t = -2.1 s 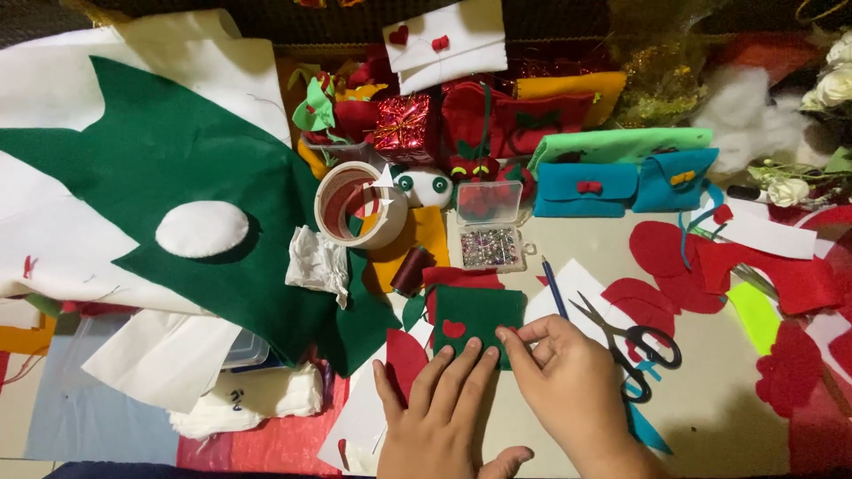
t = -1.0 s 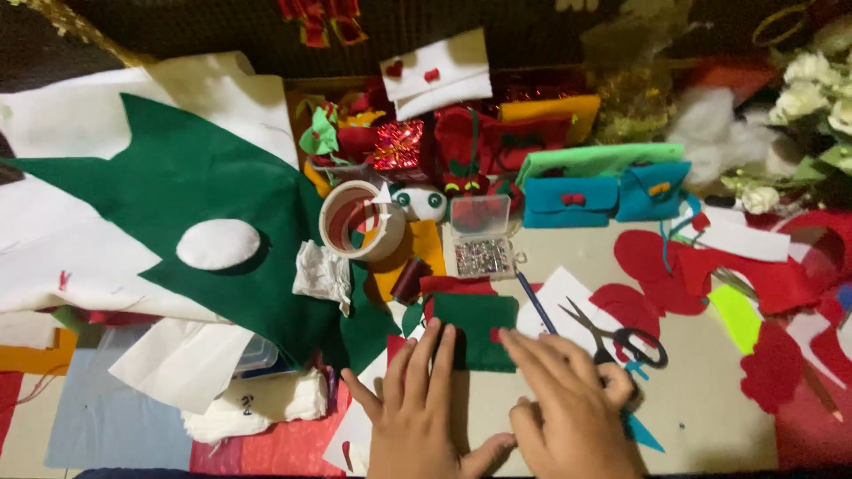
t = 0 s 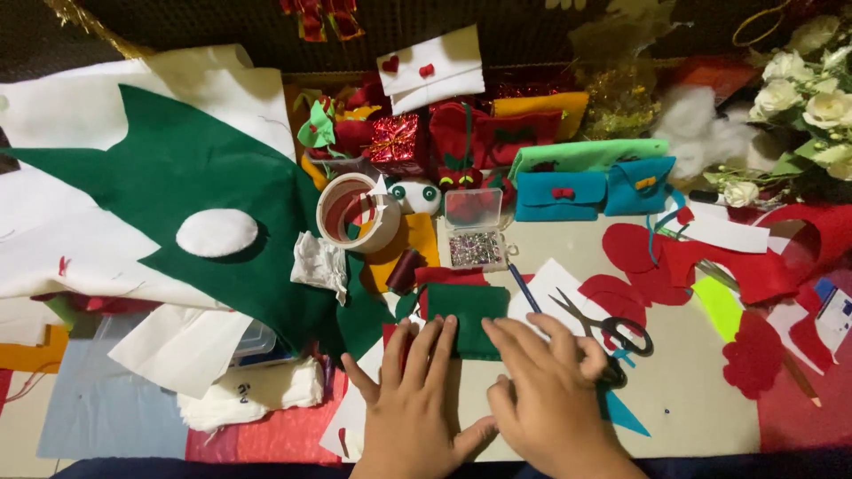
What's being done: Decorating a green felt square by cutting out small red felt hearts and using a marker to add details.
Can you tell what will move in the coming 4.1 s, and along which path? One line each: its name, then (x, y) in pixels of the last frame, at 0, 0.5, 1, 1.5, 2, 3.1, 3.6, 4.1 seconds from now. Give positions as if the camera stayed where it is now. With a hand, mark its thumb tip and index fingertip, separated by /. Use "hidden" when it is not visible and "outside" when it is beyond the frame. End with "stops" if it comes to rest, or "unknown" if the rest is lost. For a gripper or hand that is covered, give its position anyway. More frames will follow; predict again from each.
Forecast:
green felt square with red hearts: (467, 319) (467, 319) (467, 319) (467, 319) (467, 319) (467, 319) (479, 327) (501, 356)
white marker pen: hidden hidden hidden hidden hidden (701, 197) (829, 179) hidden
long red felt offcut: (739, 267) (739, 267) (739, 267) (739, 267) (784, 225) (734, 229) stops
left hand: (500, 411)/(449, 319) (421, 343)/(409, 341) (471, 384)/(467, 325) (524, 435)/(492, 331) (523, 433)/(494, 333) (523, 433)/(491, 334) (464, 355)/(424, 293) (461, 375)/(461, 333)
right hand: (507, 379)/(486, 324) (550, 339)/(535, 318) (502, 392)/(475, 337) (622, 357)/(600, 313) (733, 300)/(754, 246) (716, 217)/(713, 192) (780, 180)/(791, 161) unknown

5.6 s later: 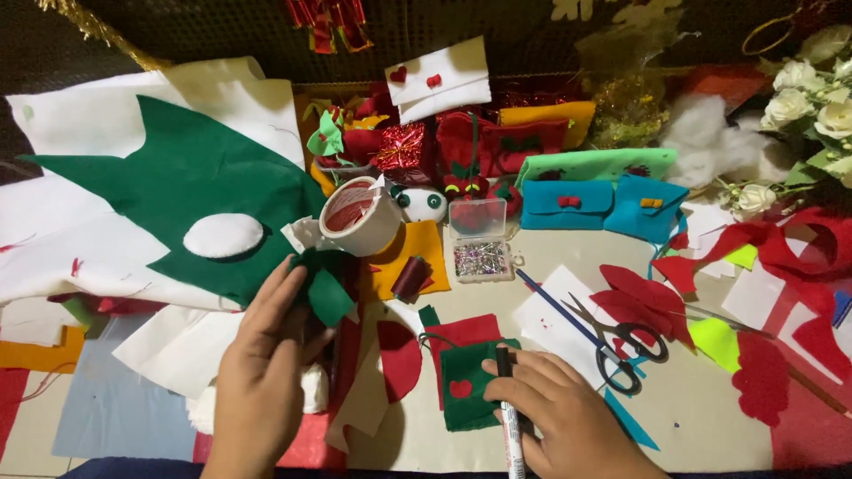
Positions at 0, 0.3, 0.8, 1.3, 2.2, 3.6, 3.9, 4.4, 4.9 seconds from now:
green felt square with red hearts: (479, 386) (480, 386) (485, 382) (479, 403) (527, 411) (498, 391) stops
white marker pen: (511, 419) (511, 422) (561, 393) (571, 395) (644, 381) (539, 446) (558, 434) (619, 383) (673, 322)
red felt rectangle: (462, 338) (462, 338) (462, 338) (472, 340) (446, 324) (423, 328) stops
dark green felt scrap: (326, 287) (366, 304) (357, 345) stops
crumpled white tissue: (304, 237) (314, 252) stops
left hand: (291, 340)/(303, 273) (322, 373)/(366, 326) (524, 472)/(509, 379) (425, 362)/(455, 321) (446, 369)/(456, 328) (483, 439)/(475, 407) (492, 437)/(483, 374) (521, 471)/(524, 386) outside/(568, 441)
right hand: (513, 431)/(482, 396) (511, 428)/(485, 399) (522, 391)/(534, 355) (522, 392)/(530, 352) (568, 386)/(586, 350) (551, 438)/(519, 425) (525, 438)/(535, 412) (572, 362)/(570, 351) (628, 318)/(598, 323)

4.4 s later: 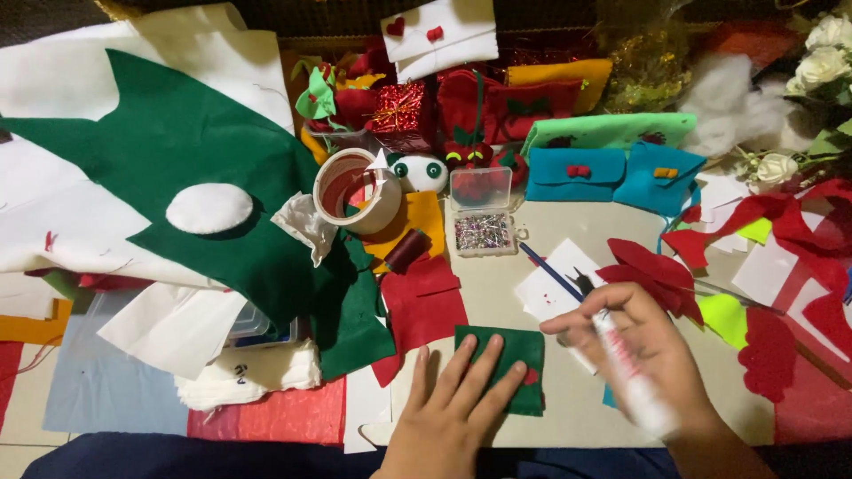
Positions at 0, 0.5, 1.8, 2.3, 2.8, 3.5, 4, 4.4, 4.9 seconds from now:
white marker pen: (623, 359) (682, 297) (694, 349) (589, 385) (637, 456) (524, 323) (514, 334) stops
left hand: (519, 445)/(525, 362) outside/(567, 417) (518, 464)/(538, 403) (524, 467)/(500, 411) (641, 407)/(628, 412) (485, 434)/(481, 448) (500, 430)/(475, 451) (504, 432)/(476, 451) (503, 437)/(479, 450)
right hand: (575, 338)/(573, 326) (635, 293)/(603, 298) (636, 323)/(588, 307) (532, 409)/(535, 417) (790, 460)/(773, 458) (471, 338)/(482, 354) (469, 345)/(477, 361) (465, 346)/(474, 362) (465, 345)/(470, 357)

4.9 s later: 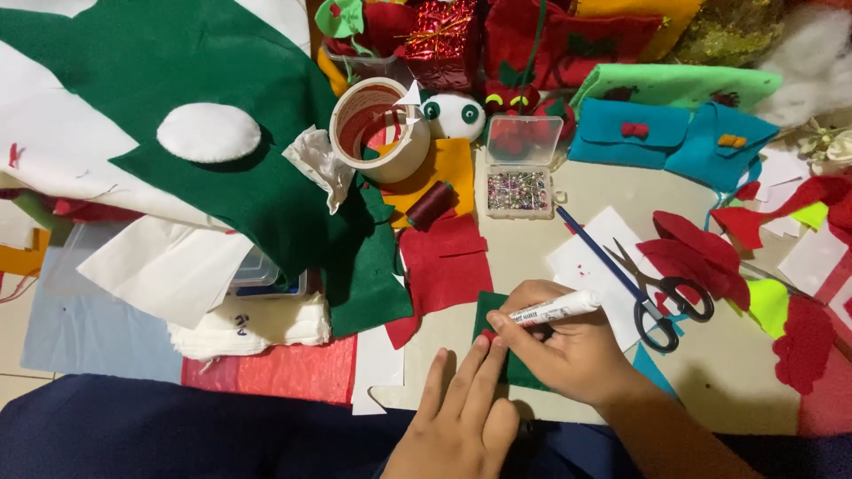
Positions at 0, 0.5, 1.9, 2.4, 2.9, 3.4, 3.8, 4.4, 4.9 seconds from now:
white marker pen: (546, 313) (547, 314) (655, 333) (625, 349) (615, 405) (690, 434) (609, 382) (588, 377) (585, 378)
left hand: (525, 412)/(498, 423) (523, 414)/(497, 423) (500, 439)/(484, 421) (519, 460)/(498, 413) (531, 459)/(488, 442) (521, 461)/(503, 440) (497, 430)/(491, 453) (495, 428)/(489, 433) (491, 423)/(486, 436)
right hand: (494, 315)/(497, 328) (495, 316)/(497, 325) (590, 336)/(575, 331) (551, 356)/(550, 349) (520, 444)/(528, 419) (828, 426)/(822, 415) (536, 364)/(540, 367) (526, 358)/(533, 368) (518, 357)/(530, 369)

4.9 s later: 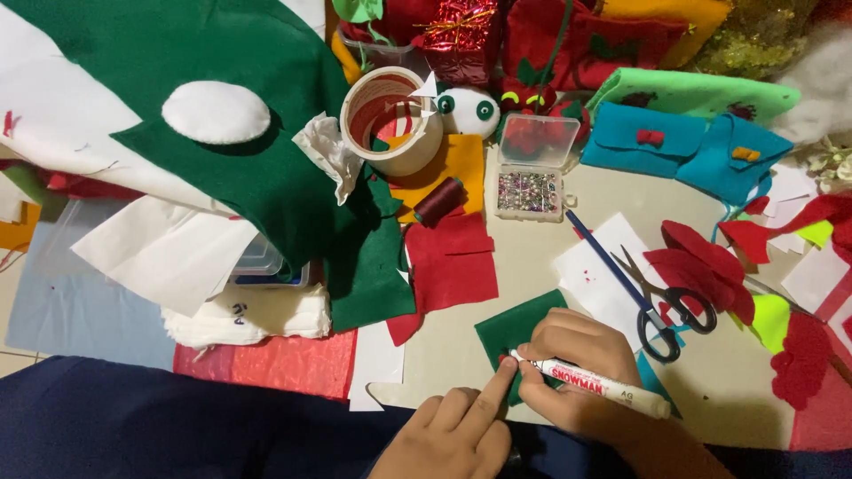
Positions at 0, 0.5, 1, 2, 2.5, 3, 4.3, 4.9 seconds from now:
green felt square with red hearts: (527, 341) (527, 341) (527, 341) (505, 351) stops
white marker pen: (588, 382) (588, 384) (588, 388) (668, 355) (624, 358) (616, 362) (612, 352) (612, 355)
left hand: (490, 423)/(484, 435) (489, 423)/(483, 436) (488, 422)/(484, 437) (528, 449)/(509, 457) (517, 432)/(511, 431) (518, 435)/(509, 434) stops
right hand: (522, 358)/(533, 371) (522, 350)/(536, 368) (523, 352)/(540, 372) (617, 348)/(605, 312) (550, 321)/(591, 365) (544, 322)/(593, 361) (540, 316)/(585, 356) (542, 314)/(589, 355)

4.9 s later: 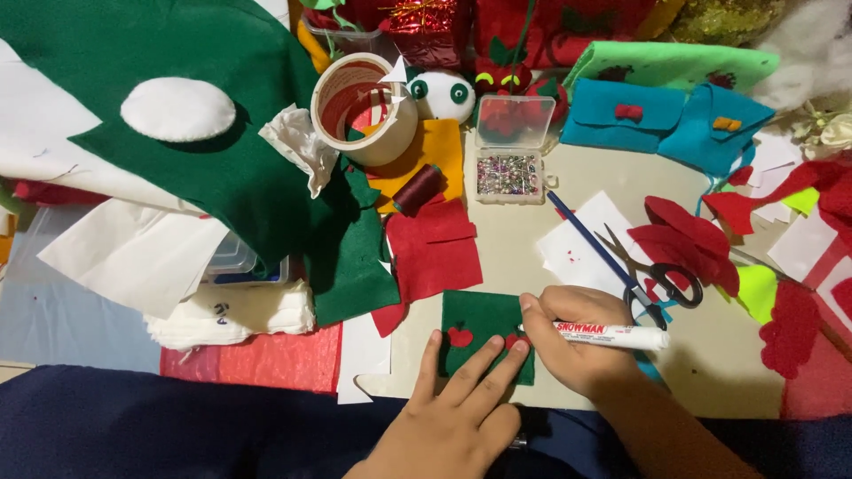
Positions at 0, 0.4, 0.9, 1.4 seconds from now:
white marker pen: (596, 334) (630, 317) (760, 365) (708, 476)
left hand: (504, 422)/(498, 418) (501, 423)/(497, 421) (529, 455)/(519, 452) outside
right hand: (526, 298)/(574, 336) (558, 300)/(556, 336) (789, 331)/(701, 357) (626, 468)/(611, 477)

